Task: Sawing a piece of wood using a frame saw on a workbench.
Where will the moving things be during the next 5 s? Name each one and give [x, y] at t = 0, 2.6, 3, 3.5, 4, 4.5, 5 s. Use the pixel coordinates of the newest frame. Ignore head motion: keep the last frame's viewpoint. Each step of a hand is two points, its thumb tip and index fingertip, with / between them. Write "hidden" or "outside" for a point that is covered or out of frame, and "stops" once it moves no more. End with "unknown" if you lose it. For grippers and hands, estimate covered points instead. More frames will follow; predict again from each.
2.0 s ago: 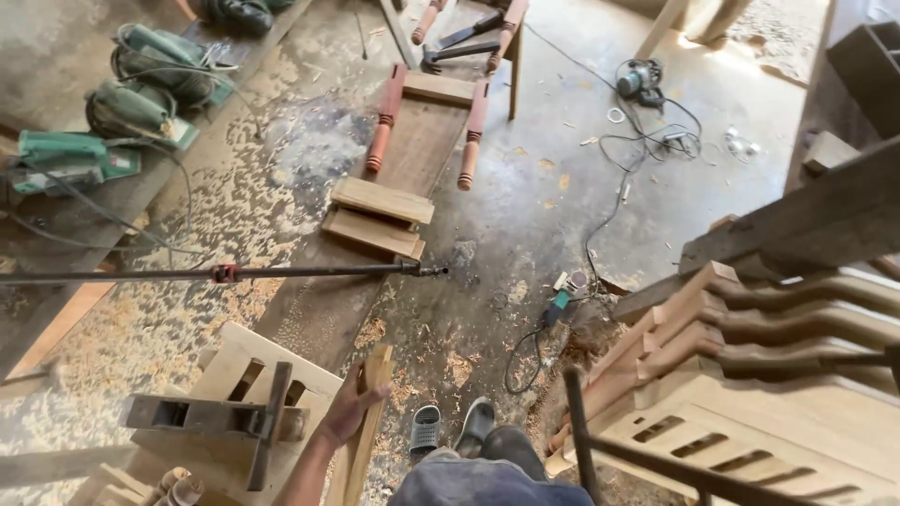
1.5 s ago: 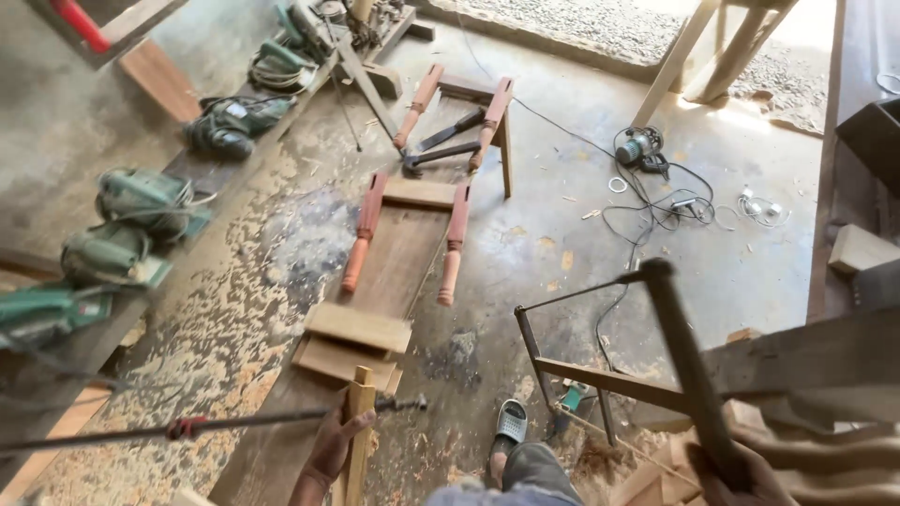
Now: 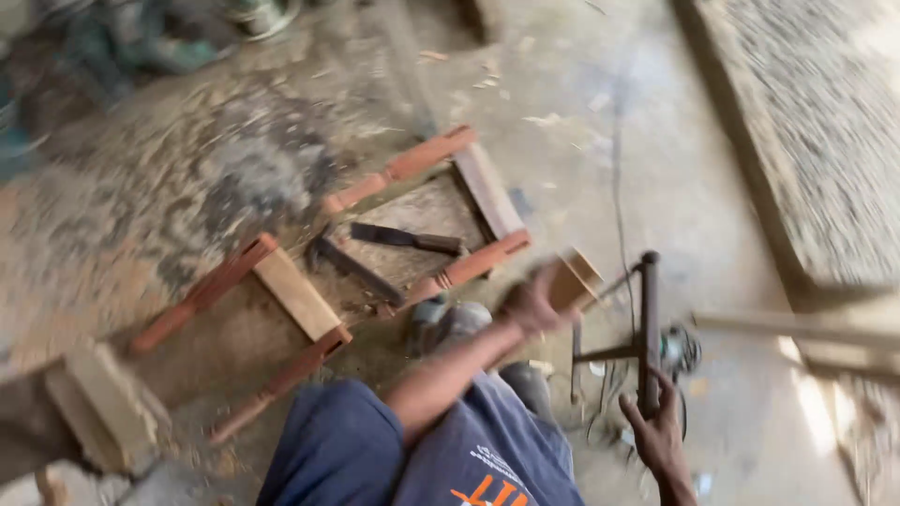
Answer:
wooden frame saw: [612, 353] [536, 390] [463, 378] [449, 368] [587, 285] [686, 217] [630, 210]
yellow wooden board with tenons: [560, 288] [567, 429] [491, 418] [482, 403] [544, 318] [463, 236] [467, 204]
pair of red turned legs joined by a pale rail: [450, 211] [208, 330] [210, 322] [214, 316] stops
left hand: [579, 311]/[557, 257] [237, 381]/[229, 358] [239, 369]/[233, 347] [336, 365]/[321, 324] [548, 352]/[546, 295] [490, 243]/[476, 207] [497, 215]/[484, 168]
right hand: [627, 400]/[652, 373] [591, 457]/[588, 438] [504, 437]/[524, 411] [487, 426]/[508, 402] [609, 385]/[640, 363] [743, 276]/[745, 264] [659, 247]/[663, 235]

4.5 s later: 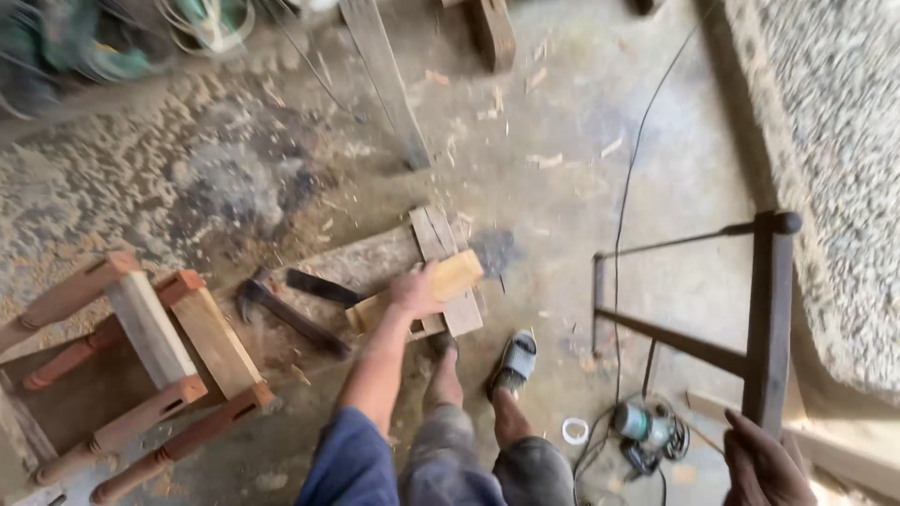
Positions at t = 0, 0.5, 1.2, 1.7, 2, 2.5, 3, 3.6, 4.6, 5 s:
wooden frame saw: [668, 337] [613, 293] [591, 316] [584, 316] [600, 318] [676, 335] [642, 332] [604, 258] [544, 238] [554, 275]
yellow wooden board with tenons: [418, 291] [426, 256] [415, 262] [415, 263] [415, 263] [415, 263] [415, 263] [412, 266] [404, 258] [404, 254]
wide chisel with wooden handle: [332, 291] [332, 291] [332, 291] [317, 305] [315, 310] stops
left hand: [443, 309]/[434, 262] [456, 276]/[447, 219] [439, 318]/[436, 267] [389, 344]/[385, 322] [403, 359]/[394, 334] [600, 454]/[570, 465] [566, 431]/[575, 451] [451, 291]/[442, 233] [456, 227]/[444, 224] [458, 227]/[444, 225]
right hand: [727, 438]/[731, 422] [639, 347]/[646, 334] [626, 402]/[621, 366] [638, 384]/[636, 360] [657, 369]/[674, 373] [797, 505]/[761, 498] [629, 458]/[616, 467] [613, 414]/[618, 414] [544, 382]/[536, 389] [547, 407]/[539, 415]

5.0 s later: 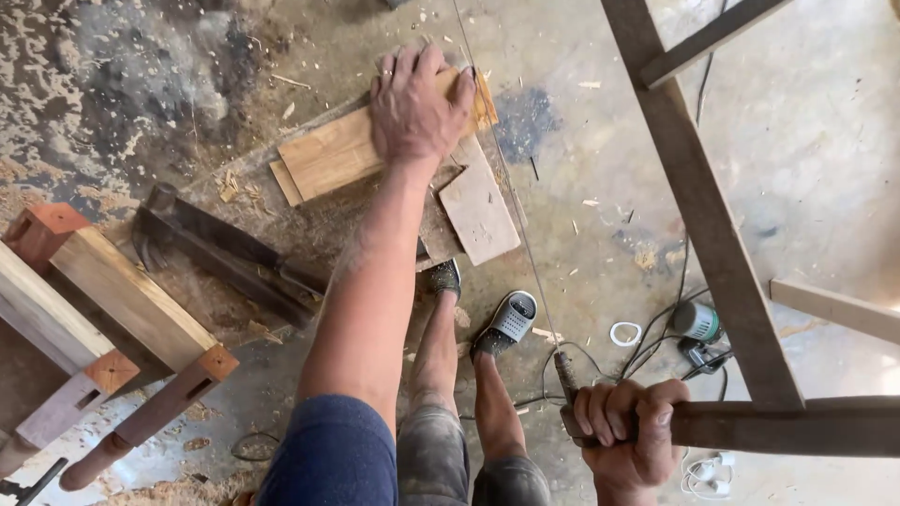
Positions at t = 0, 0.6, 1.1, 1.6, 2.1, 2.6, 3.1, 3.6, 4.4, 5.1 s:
wooden frame saw: [678, 148] [708, 160] [715, 135] [719, 131] [751, 89] [695, 152] [676, 169] [682, 152] [673, 83] [642, 72]
yellow wooden board with tenons: [382, 138] [380, 134] [380, 136] [377, 140] [378, 140] [377, 140] [381, 130] [383, 131] [381, 129] [377, 163]
left hand: [468, 73]/[442, 72] [475, 78]/[445, 71] [474, 68]/[445, 66] [474, 71]/[446, 52] [472, 64]/[443, 52] [472, 64]/[444, 53] [473, 73]/[447, 57] [475, 73]/[450, 59] [467, 50]/[442, 50] [441, 121]/[415, 103]
right hand: [665, 410]/[646, 415] [733, 479]/[705, 496] [778, 477]/[740, 500] [802, 501]/outside outside [754, 459]/[720, 478] [689, 423]/[669, 436] [682, 407]/[668, 422] [662, 351]/[653, 372] [657, 401]/[647, 417]

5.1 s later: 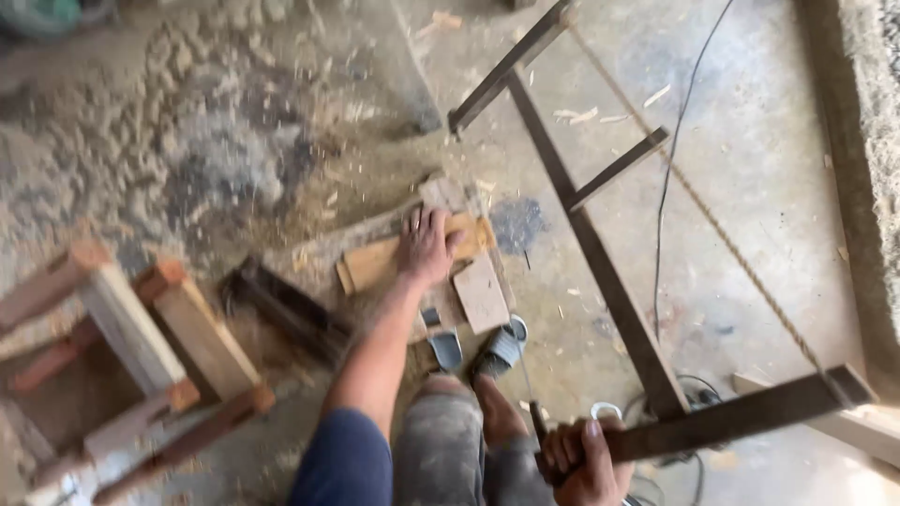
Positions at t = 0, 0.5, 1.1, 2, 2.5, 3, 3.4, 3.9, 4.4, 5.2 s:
wooden frame saw: [582, 225] [572, 228] [601, 201] [615, 202] [610, 215] [631, 257] [618, 241] [622, 227] [594, 188] [583, 164]
yellow wooden board with tenons: [413, 253] [412, 262] [428, 250] [427, 236] [423, 242] [430, 250] [432, 250] [432, 248] [426, 248] [421, 238]
left hand: [463, 232]/[446, 218] [445, 264]/[460, 213] [493, 257]/[470, 204] [489, 202]/[474, 200] [490, 204]/[474, 202] [494, 209]/[477, 208] [495, 216]/[480, 209] [495, 217]/[478, 215] [492, 208]/[476, 203] [486, 208]/[473, 200]
right hand: [592, 425]/[587, 437] [589, 394]/[582, 416] [642, 408]/[639, 431] [671, 416]/[661, 445] [649, 427]/[645, 460] [663, 449]/[653, 467] [650, 422]/[644, 440] [644, 424]/[636, 454] [618, 372]/[613, 397] [610, 340]/[607, 369]

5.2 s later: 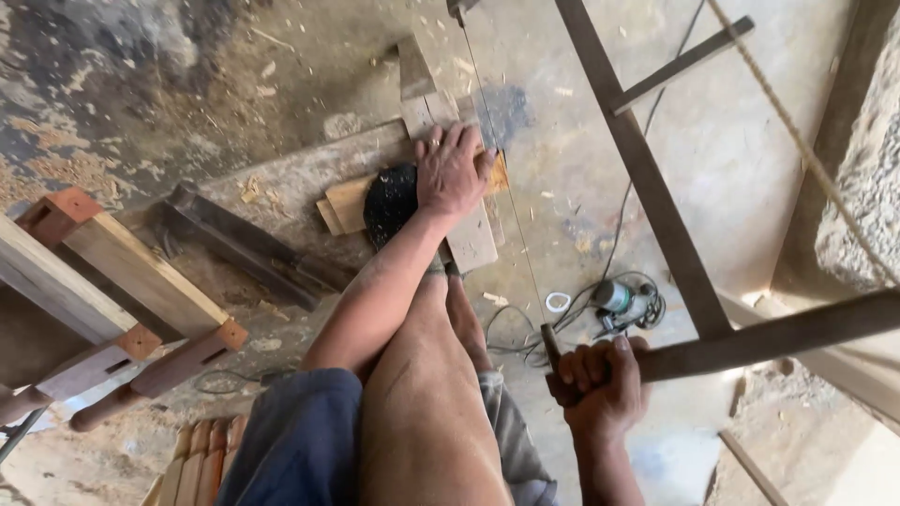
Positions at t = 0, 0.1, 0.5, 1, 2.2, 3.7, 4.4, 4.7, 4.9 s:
wooden frame saw: [629, 138] [633, 168] [603, 102] [628, 141] [607, 77] [610, 99] [635, 137] [595, 72] [625, 125]
left hand: [492, 161]/[477, 148] [497, 160]/[479, 150] [491, 169]/[474, 147] [474, 214]/[471, 148] [470, 205]/[472, 143] [467, 206]/[468, 155] [478, 214]/[474, 146] [476, 212]/[475, 145] [476, 219]/[473, 148]
right hand: [626, 351]/[618, 378] [636, 378]/[627, 409] [598, 291]/[588, 314] [636, 362]/[629, 382] [612, 267]/[609, 296] [614, 284]/[614, 305] [651, 352]/[649, 374] [595, 237]/[595, 264] [641, 333]/[635, 359]

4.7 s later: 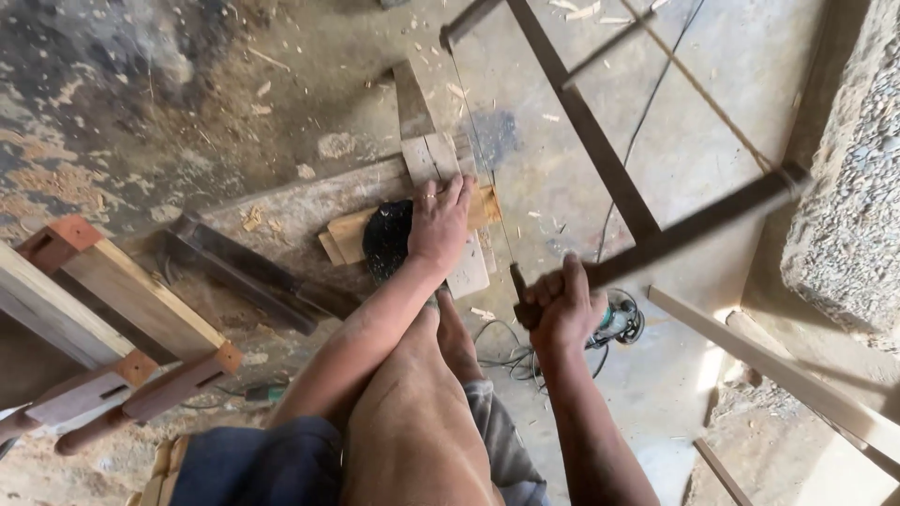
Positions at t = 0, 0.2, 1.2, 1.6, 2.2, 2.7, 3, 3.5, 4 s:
wooden frame saw: [579, 115] [606, 163] [606, 167] [595, 144] [605, 174] [604, 161] [572, 107] [579, 97] [579, 116]
right hand: [577, 265]/[576, 290] [616, 354]/[610, 378] [613, 354]/[608, 378] [607, 344]/[607, 364] [609, 359]/[608, 376] [616, 356]/[615, 378] [565, 243]/[566, 265] [567, 235]/[564, 257] [562, 263]/[566, 278]

